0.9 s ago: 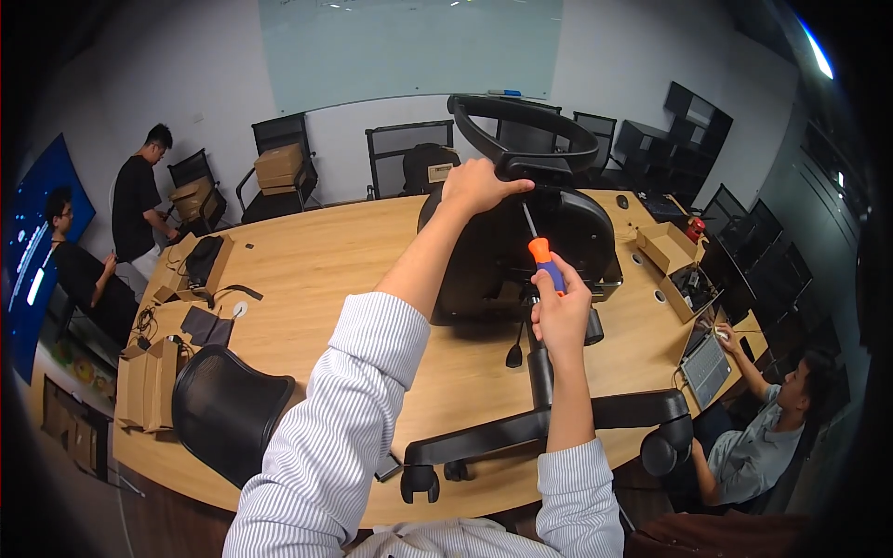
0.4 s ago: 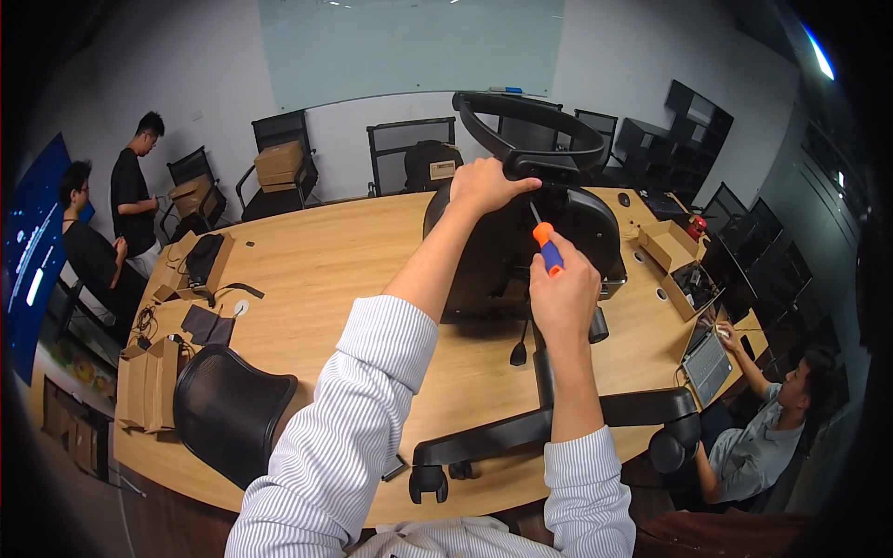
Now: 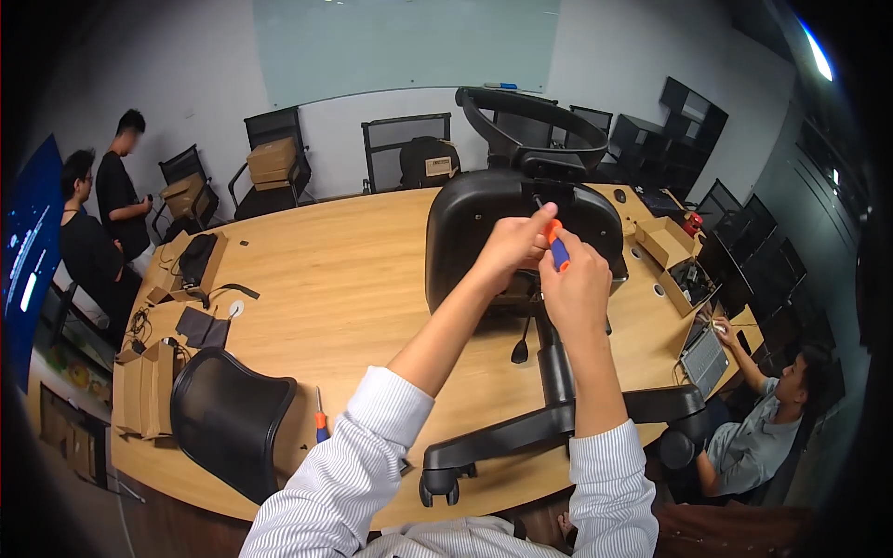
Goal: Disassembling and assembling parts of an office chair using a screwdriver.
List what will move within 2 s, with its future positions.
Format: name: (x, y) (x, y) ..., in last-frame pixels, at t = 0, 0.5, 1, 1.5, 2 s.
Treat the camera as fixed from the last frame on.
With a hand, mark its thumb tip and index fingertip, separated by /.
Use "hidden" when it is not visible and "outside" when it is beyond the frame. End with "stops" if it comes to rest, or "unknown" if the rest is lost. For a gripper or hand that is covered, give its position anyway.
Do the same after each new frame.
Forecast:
left hand: (551, 209)/(556, 234) (556, 215)/(572, 224) (555, 221)/(576, 235) (559, 226)/(579, 241) (553, 222)/(566, 236)
right hand: (552, 252)/(561, 229) (574, 244)/(605, 230) (569, 264)/(579, 244) (569, 258)/(578, 262) (556, 266)/(564, 243)

